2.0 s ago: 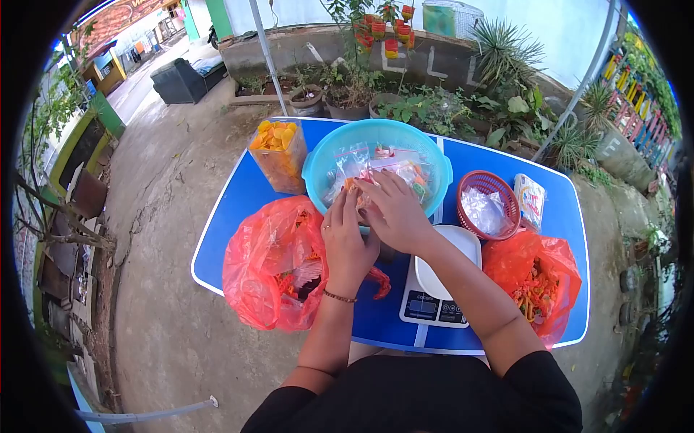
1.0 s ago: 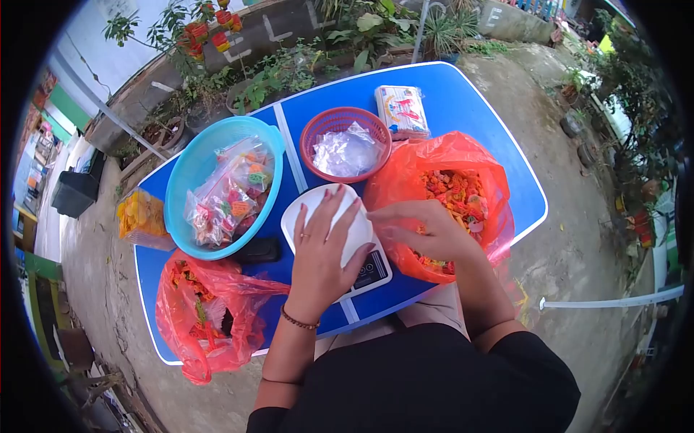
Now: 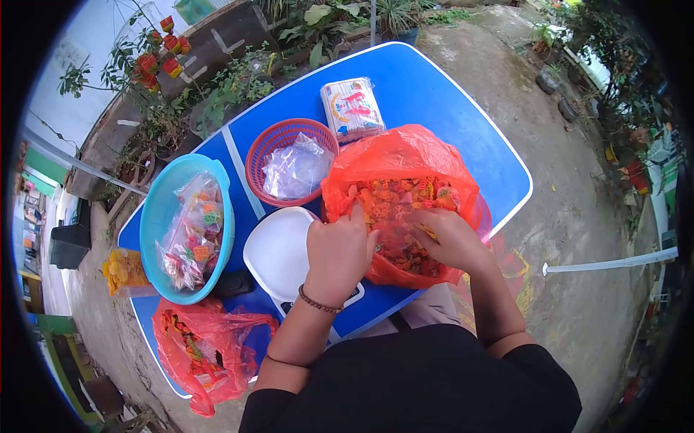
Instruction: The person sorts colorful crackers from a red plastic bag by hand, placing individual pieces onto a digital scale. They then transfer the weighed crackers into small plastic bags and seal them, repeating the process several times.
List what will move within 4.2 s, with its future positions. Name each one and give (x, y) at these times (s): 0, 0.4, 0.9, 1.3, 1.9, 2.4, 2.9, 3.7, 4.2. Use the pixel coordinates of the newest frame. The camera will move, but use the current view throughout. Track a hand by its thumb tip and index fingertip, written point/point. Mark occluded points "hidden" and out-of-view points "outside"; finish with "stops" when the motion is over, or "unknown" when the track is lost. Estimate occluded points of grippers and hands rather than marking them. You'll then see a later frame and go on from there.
left hand: (371, 239)/(354, 207) (371, 239)/(354, 205) (362, 239)/(339, 227) (354, 243)/(334, 235) (392, 285)/(398, 265) (387, 283)/(392, 271) (370, 251)/(369, 213) (370, 268)/(370, 250) (365, 267)/(358, 254)
right hand: (419, 237)/(409, 220) (380, 251)/(372, 237) (377, 213)/(362, 190) (379, 255)/(367, 242) (443, 271)/(441, 252) (444, 262)/(444, 245) (431, 224)/(423, 198) (431, 221)/(422, 211) (423, 242)/(419, 239)

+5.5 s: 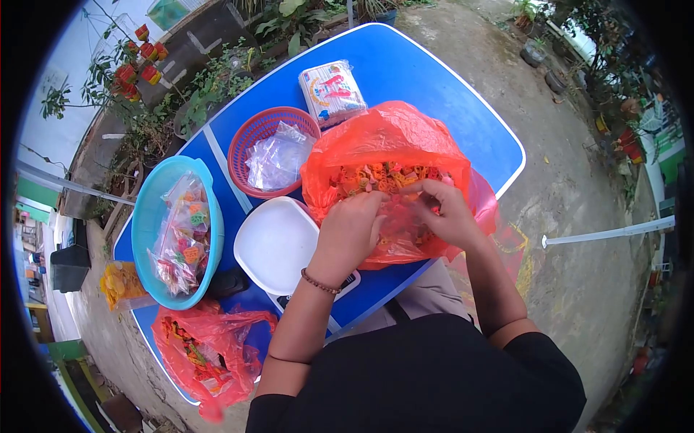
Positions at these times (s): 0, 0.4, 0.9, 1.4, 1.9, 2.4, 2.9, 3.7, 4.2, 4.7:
large red plastic bag of crackers: (390, 184) (404, 181) stops
round pink cracker: hidden hidden hidden hidden hidden (366, 212) (283, 251) (269, 257) stops
small clear zip bag: hidden hidden hidden hidden hidden hidden hidden hidden (256, 178) (272, 165)
left hand: (383, 217)/(381, 199) (382, 165)/(377, 140) (394, 189)/(396, 176) (402, 206)/(406, 194) (382, 213)/(388, 200) (358, 216)/(362, 205) (276, 252)/(276, 246) (265, 258)/(267, 244) (252, 205)/(245, 183) (267, 183)/(259, 163)
right hand: (414, 205)/(405, 191) (459, 164)/(455, 146) (437, 204)/(428, 189) (420, 193)/(416, 169) (430, 184)/(424, 178) (411, 191)/(405, 181) (313, 252)/(303, 248) (302, 231)/(288, 221) (272, 170)/(259, 164) (284, 157)/(284, 155)

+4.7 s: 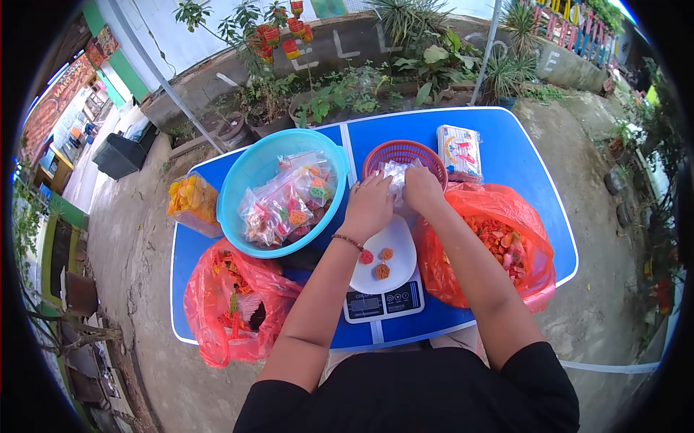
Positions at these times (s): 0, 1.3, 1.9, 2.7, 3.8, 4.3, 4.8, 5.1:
small clear zip bag: (397, 186) (392, 257) (381, 288) (379, 311) (371, 275) (372, 279) (353, 278) (365, 276)
left hand: (390, 198)/(389, 179) (385, 257)/(385, 252) (392, 300)/(390, 275) (394, 329)/(400, 298) (380, 281)/(360, 260) (388, 283)/(368, 260) (378, 289)/(344, 261) (381, 282)/(355, 261)
right hand: (408, 185)/(408, 184) (407, 266)/(398, 250) (396, 290)/(390, 282) (405, 329)/(391, 311) (397, 275)/(392, 265) (389, 276)/(390, 271) (397, 260)/(387, 247) (387, 269)/(392, 257)

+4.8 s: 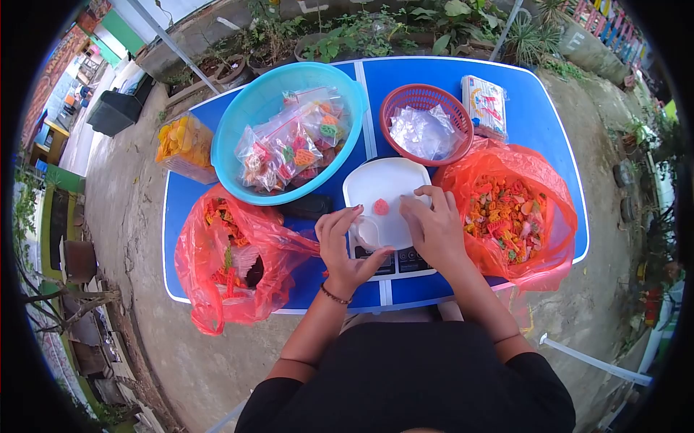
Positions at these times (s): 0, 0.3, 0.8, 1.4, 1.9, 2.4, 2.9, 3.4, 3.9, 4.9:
round pink cracker: (381, 207) (381, 207) (381, 207) (398, 212) (376, 237) (388, 244) hidden hidden hidden hidden
round brown lattice cracker: hidden hidden hidden hidden hidden hidden (408, 277) (458, 266) (467, 264) (444, 262)
small clear zip bag: (368, 233) (380, 230) (376, 231) (372, 233) (376, 237) (403, 243) (417, 255) (468, 243) (477, 245) (458, 247)
left hand: (395, 247)/(358, 212) (397, 239)/(371, 213) (395, 239)/(364, 209) (392, 237)/(368, 209) (394, 241)/(372, 210) (403, 254)/(401, 230) (401, 239)/(416, 234) (456, 228)/(465, 226) (471, 230)/(474, 224) (449, 227)/(453, 227)
right hand: (415, 215)/(407, 198) (406, 224)/(413, 211) (402, 217)/(399, 206) (400, 221)/(405, 206) (391, 236)/(388, 231) (411, 247)/(406, 236) (427, 265)/(418, 251) (513, 227)/(514, 207) (517, 240)/(516, 227) (490, 233)/(492, 222)

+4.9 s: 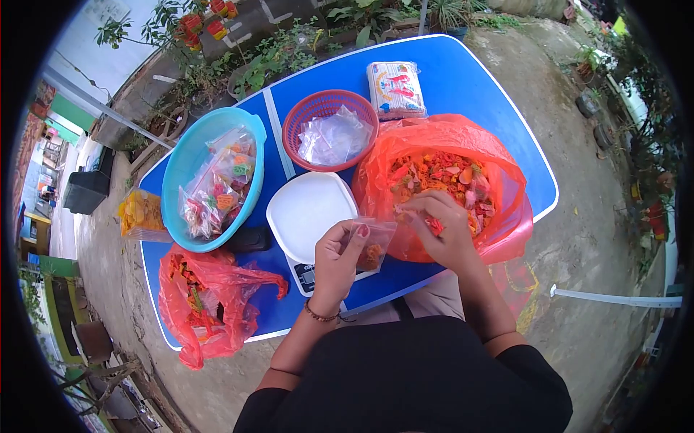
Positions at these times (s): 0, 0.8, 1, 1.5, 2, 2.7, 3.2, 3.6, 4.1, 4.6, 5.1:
small clear zip bag: (372, 245) (316, 266) (319, 266) (327, 267) (328, 265) (238, 194) (232, 187) stops
left hand: (361, 227)/(371, 225) (303, 268)/(303, 265) (308, 268)/(305, 266) (320, 263)/(318, 263) (317, 263)/(311, 259) (239, 207)/(228, 194) (235, 195)/(219, 174) (334, 213)/(331, 186) (431, 242)/(427, 234) (418, 243)/(411, 228) (417, 193)/(423, 157)
right hand: (411, 220)/(408, 208) (329, 258)/(330, 255) (334, 261)/(334, 258) (335, 262)/(332, 258) (335, 258)/(347, 258) (258, 211)/(242, 194) (250, 199)/(238, 170) (372, 206)/(361, 193) (450, 229)/(445, 216) (448, 218)/(445, 206) (441, 174)/(436, 148)

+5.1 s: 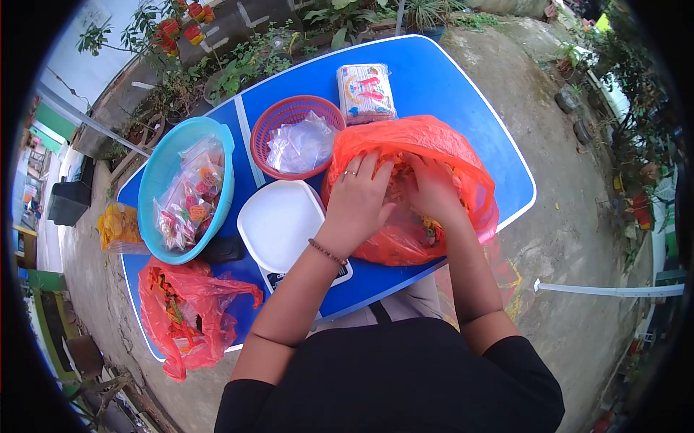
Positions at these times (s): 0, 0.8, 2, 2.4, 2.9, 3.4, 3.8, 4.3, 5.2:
orange lattice cracker: hidden hidden hidden (381, 206) (298, 226) (283, 233) (273, 238) stops
left hand: (386, 199)/(391, 161) (374, 217)/(372, 198) (368, 216)/(371, 203) (372, 217)/(371, 207) (286, 231)/(284, 226) (278, 233)/(283, 220) (375, 266)/(375, 241) (376, 275)/(369, 266) (372, 262)/(368, 239)
right hand: (411, 177)/(406, 151) (418, 204)/(410, 193) (408, 204)/(401, 195) (392, 214)/(386, 204) (338, 231)/(326, 223) (305, 234)/(294, 223) (397, 248)/(390, 235) (406, 253)/(397, 234) (432, 245)/(429, 241)

